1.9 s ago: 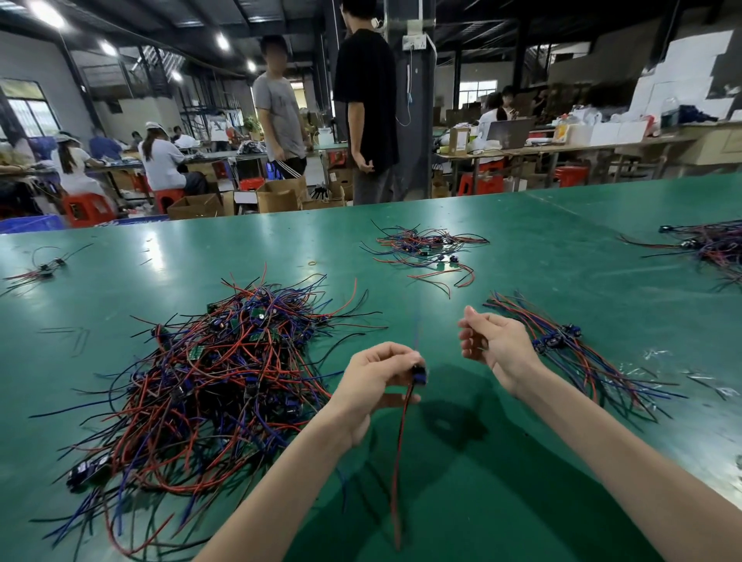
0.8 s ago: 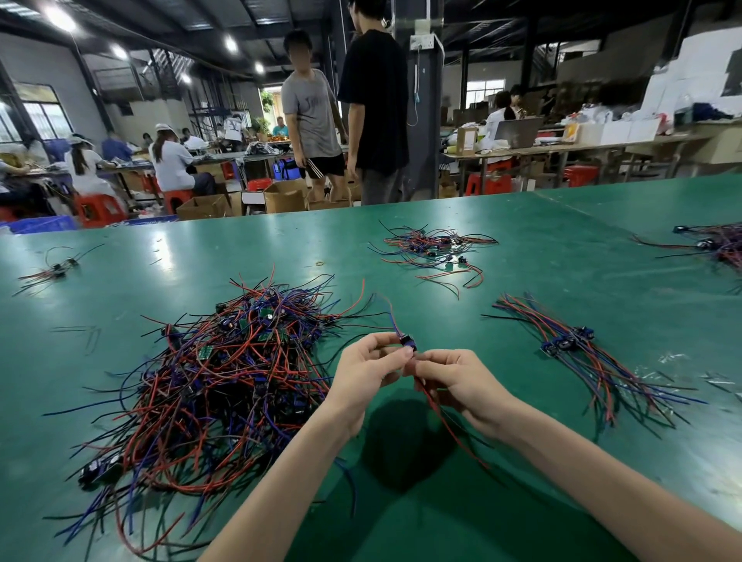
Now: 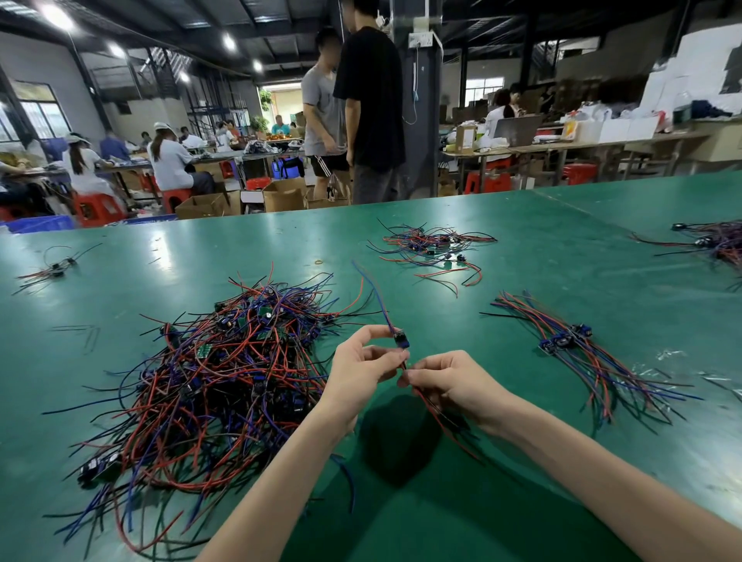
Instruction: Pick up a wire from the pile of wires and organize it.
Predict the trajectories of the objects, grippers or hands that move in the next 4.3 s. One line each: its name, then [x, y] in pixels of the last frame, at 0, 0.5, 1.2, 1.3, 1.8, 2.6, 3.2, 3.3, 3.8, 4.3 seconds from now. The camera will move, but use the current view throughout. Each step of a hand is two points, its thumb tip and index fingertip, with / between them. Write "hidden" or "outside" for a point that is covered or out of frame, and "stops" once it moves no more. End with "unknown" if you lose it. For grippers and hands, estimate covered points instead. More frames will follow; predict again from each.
small black module with red, blue and black wires: [401, 341] [391, 330] [353, 319] [354, 318] [342, 311] [333, 307] [340, 311] [348, 309] [350, 314] [357, 320]
left hand: [406, 356]/[402, 337] [399, 345]/[388, 326] [361, 330]/[350, 314] [361, 329]/[350, 314] [351, 323]/[338, 308] [340, 319]/[328, 305] [349, 322]/[334, 309] [356, 322]/[344, 309] [356, 328]/[343, 315] [362, 334]/[352, 317]
right hand: [402, 378]/[401, 387] [399, 376]/[404, 384] [386, 410]/[386, 412] [388, 407]/[380, 406] [395, 403]/[386, 407] [387, 401]/[369, 401] [405, 399]/[397, 411] [410, 399]/[404, 408] [409, 414]/[413, 414] [425, 412]/[425, 413]

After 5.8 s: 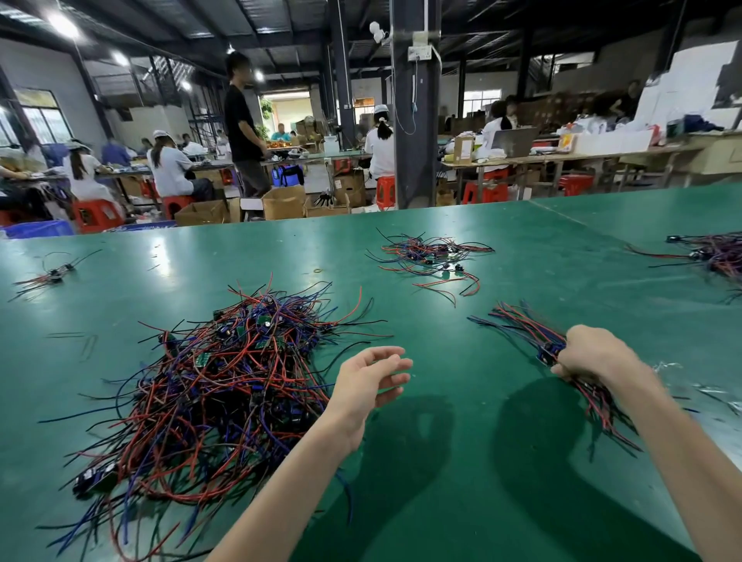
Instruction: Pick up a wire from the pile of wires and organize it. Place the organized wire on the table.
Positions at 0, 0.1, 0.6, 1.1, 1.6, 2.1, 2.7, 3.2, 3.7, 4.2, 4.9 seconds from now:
small black module with red, blue and black wires: hidden hidden hidden hidden [278, 244] [397, 394] [410, 371] [408, 372] [415, 377] [421, 378] [417, 387]
left hand: [398, 359]/[405, 354] [402, 364]/[409, 358] [387, 332]/[398, 325] [220, 334]/[223, 332] [289, 249]/[282, 231] [404, 359]/[405, 373] [415, 385]/[417, 374] [414, 385]/[408, 374] [419, 383]/[412, 380] [426, 384]/[419, 382] [419, 375]/[423, 387]
right hand: [565, 376]/[576, 368] [560, 374]/[573, 364] [531, 362]/[541, 347] [464, 371]/[463, 356] [456, 361]/[450, 353] [402, 382]/[391, 354] [419, 352]/[415, 354] [413, 363]/[419, 374] [416, 371]/[416, 372] [416, 371]/[423, 368] [415, 374]/[414, 369]

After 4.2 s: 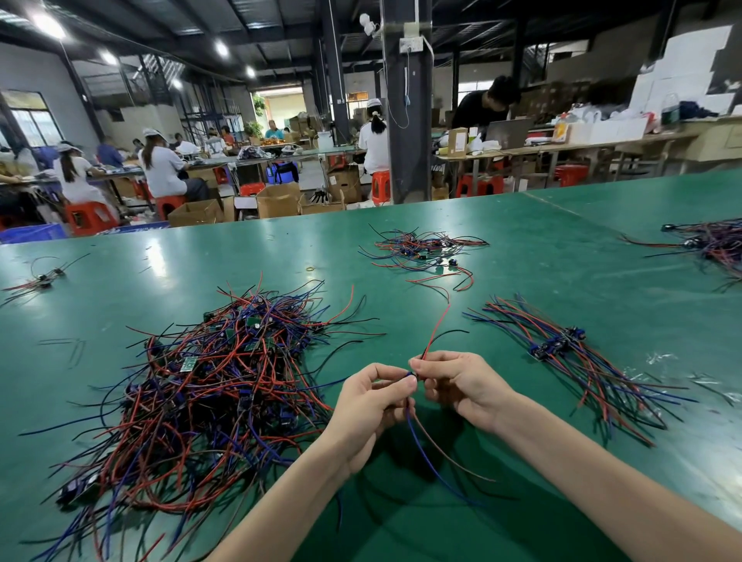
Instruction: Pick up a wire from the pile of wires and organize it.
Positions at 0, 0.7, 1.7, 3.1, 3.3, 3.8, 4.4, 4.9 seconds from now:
small black module with red, blue and black wires: [412, 378] [407, 387] [402, 398] [399, 403] [396, 404] [392, 401] stops
left hand: [416, 384]/[409, 381] [409, 374]/[413, 386] [408, 389]/[414, 394] [412, 388]/[410, 398] stops
right hand: [407, 371]/[413, 367] [405, 373]/[404, 368] [403, 367]/[401, 368] [440, 337]/[434, 342] [441, 338]/[437, 344] [448, 335]/[443, 338] [452, 332]/[439, 336] [451, 330]/[448, 330]

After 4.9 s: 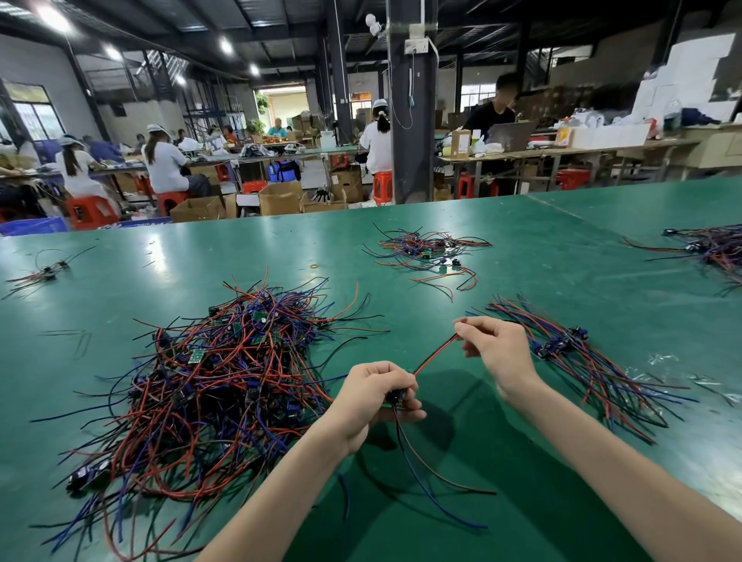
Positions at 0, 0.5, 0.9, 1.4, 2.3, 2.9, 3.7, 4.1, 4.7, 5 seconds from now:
small black module with red, blue and black wires: [394, 396] [395, 396] [410, 409] [426, 421] [418, 415] [386, 375] [389, 351] [391, 348] [385, 348] [383, 347]
left hand: [412, 382]/[412, 391] [414, 383]/[413, 391] [428, 394]/[426, 402] [446, 406]/[445, 413] [435, 400]/[436, 407] [391, 351]/[395, 354] [396, 354]/[398, 350] [406, 364]/[404, 348] [399, 361]/[394, 351] [396, 358]/[392, 352]
right hand: [456, 327]/[453, 328] [462, 325]/[454, 328] [455, 325]/[452, 328] [449, 329]/[442, 333] [454, 324]/[454, 334] [388, 389]/[384, 397] [391, 375]/[392, 383] [397, 372]/[394, 380] [393, 385]/[396, 393] [394, 387]/[398, 395]

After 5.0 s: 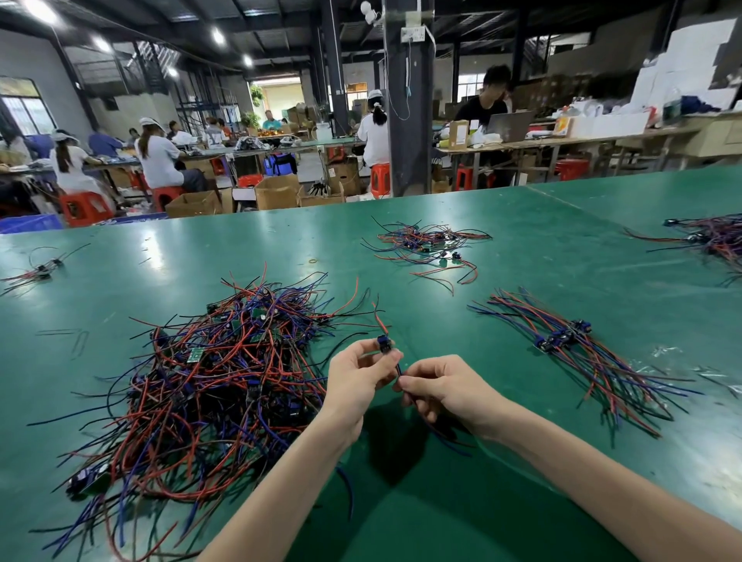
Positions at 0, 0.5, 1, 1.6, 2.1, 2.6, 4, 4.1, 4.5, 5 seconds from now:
small black module with red, blue and black wires: [385, 343] [385, 344] [376, 339] [375, 332] [334, 318] [313, 313] [319, 320] [323, 319] [345, 326] [399, 331]
left hand: [399, 355]/[394, 348] [397, 355]/[392, 347] [388, 348]/[380, 341] [388, 342]/[380, 335] [347, 324]/[341, 317] [326, 316]/[319, 311] [334, 326]/[328, 321] [336, 326]/[331, 321] [360, 334]/[352, 328] [405, 351]/[402, 338]
right hand: [397, 384]/[401, 392] [402, 378]/[407, 397] [404, 388]/[403, 398] [411, 388]/[414, 396] [407, 392]/[415, 404] [392, 394]/[405, 405] [401, 401]/[421, 405] [402, 402]/[422, 408] [407, 365]/[408, 420] [411, 361]/[415, 365]

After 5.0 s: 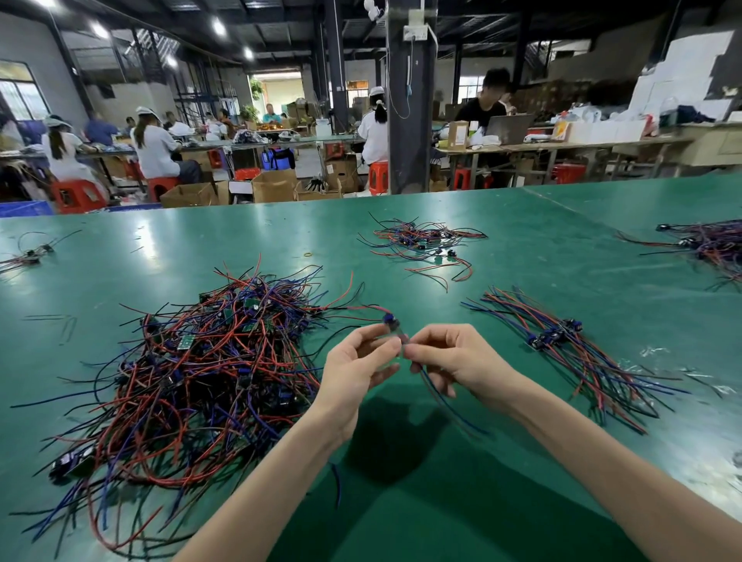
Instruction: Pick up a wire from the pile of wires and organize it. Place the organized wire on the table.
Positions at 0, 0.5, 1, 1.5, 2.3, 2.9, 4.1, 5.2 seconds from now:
small black module with red, blue and black wires: [392, 322] [552, 338] hidden hidden hidden hidden hidden hidden
small black module with red and blue wires: hidden hidden hidden hidden hidden hidden [393, 349] [420, 262]
left hand: [398, 343]/[394, 329] [392, 341]/[400, 336] [394, 355]/[405, 350] [336, 283]/[350, 275] [234, 303]/[242, 296] [249, 284]/[241, 279] [388, 342]/[407, 353] [391, 346]/[404, 356]
right hand: [403, 352]/[407, 357] [573, 349]/[578, 354] [495, 344]/[474, 332] [461, 376]/[432, 365] [451, 376]/[425, 372] [453, 374]/[427, 370] [411, 337]/[405, 333] [417, 277]/[423, 274]

